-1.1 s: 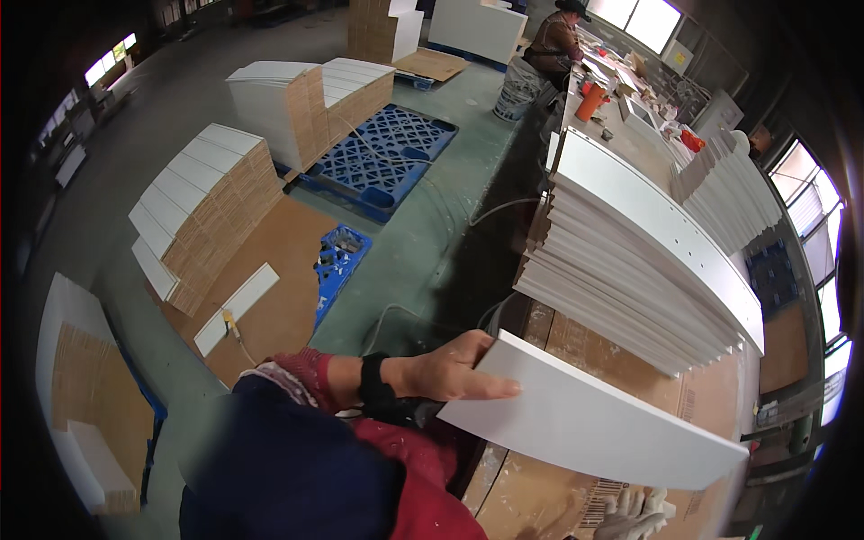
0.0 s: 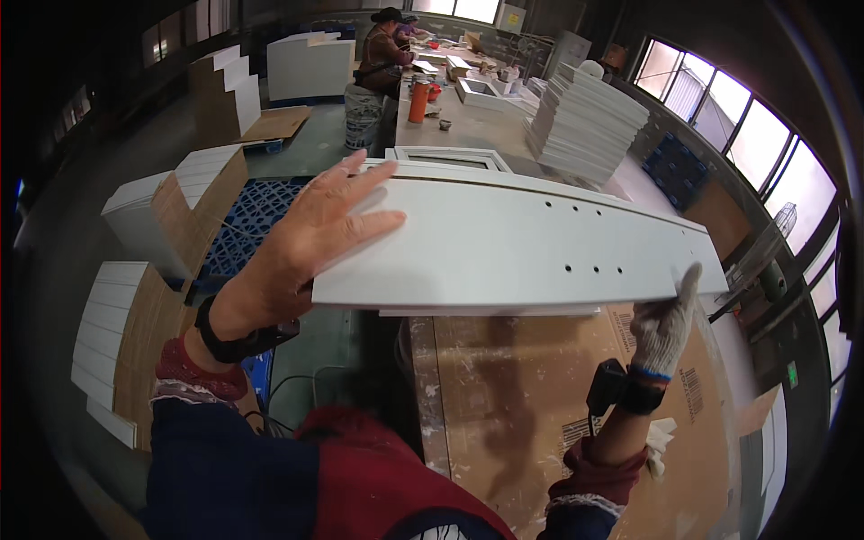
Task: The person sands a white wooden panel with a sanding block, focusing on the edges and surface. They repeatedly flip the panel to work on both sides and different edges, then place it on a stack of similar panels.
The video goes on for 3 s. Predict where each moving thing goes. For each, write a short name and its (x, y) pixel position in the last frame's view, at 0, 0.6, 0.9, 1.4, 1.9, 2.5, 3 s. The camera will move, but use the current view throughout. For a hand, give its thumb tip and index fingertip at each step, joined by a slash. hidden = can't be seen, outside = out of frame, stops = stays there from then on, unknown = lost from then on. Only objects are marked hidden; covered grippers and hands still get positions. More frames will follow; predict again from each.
white wooden panel with drilled holes: (533, 246) (505, 234) (484, 253) (490, 250) (481, 261) stops
left hand: (369, 260)/(397, 223) (326, 201)/(351, 168) (320, 199)/(329, 176) (333, 229)/(312, 178) (341, 204)/(320, 192) (272, 199)/(284, 204) (313, 168)/(344, 178)
right hand: (690, 264)/(672, 256) (633, 212)/(614, 242) (701, 239)/(681, 268) (689, 232)/(655, 238) (623, 250)/(627, 217) (674, 235)/(657, 250) (668, 256)/(670, 246)

